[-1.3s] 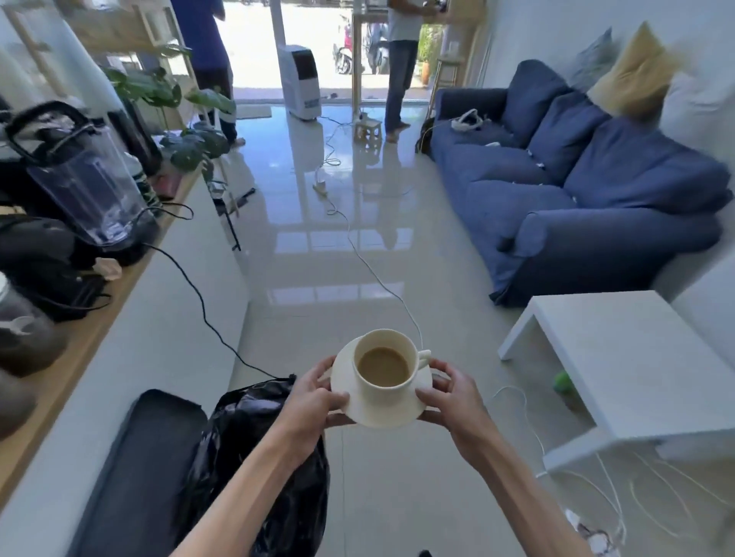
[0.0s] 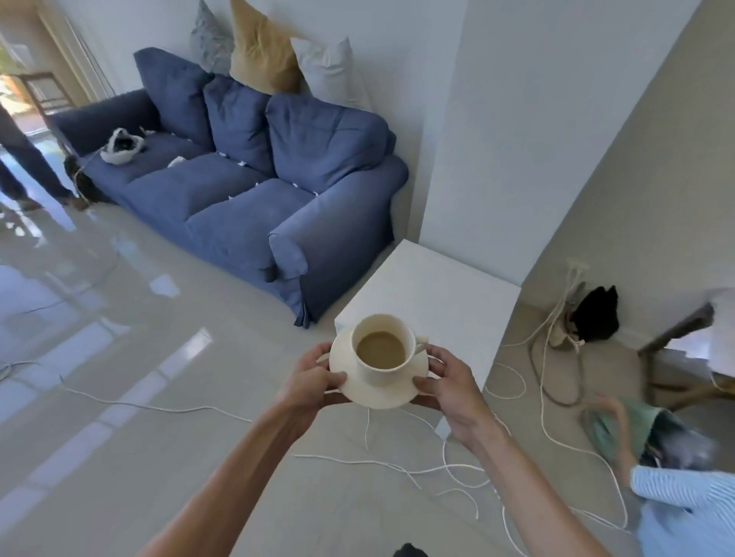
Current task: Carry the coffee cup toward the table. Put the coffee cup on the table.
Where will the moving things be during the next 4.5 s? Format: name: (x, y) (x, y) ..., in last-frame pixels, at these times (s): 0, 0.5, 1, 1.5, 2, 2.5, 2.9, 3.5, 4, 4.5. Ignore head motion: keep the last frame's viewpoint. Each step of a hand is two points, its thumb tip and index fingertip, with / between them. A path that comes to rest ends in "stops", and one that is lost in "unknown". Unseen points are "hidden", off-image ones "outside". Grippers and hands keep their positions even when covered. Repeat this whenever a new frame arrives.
cream coffee cup with saucer: (380, 359) (398, 299) (410, 263) (420, 247) (429, 254) (430, 273) (429, 291) (436, 291) (440, 288) (441, 287)
left hand: (342, 382)/(348, 351) (365, 311)/(373, 287) (382, 271)/(389, 254) (395, 248)/(409, 234) (404, 253)/(419, 240) (409, 273)/(419, 263) (410, 291)/(418, 282) (416, 289)/(425, 282) (421, 286)/(427, 280) (423, 285)/(428, 281)
right hand: (414, 383)/(414, 350) (424, 319)/(424, 293) (435, 280)/(435, 259) (435, 265)/(443, 251) (442, 271)/(452, 261) (445, 287)/(450, 279) (443, 301)/(447, 295) (448, 302)/(450, 296) (452, 299)/(453, 292) (453, 298)/(455, 289)

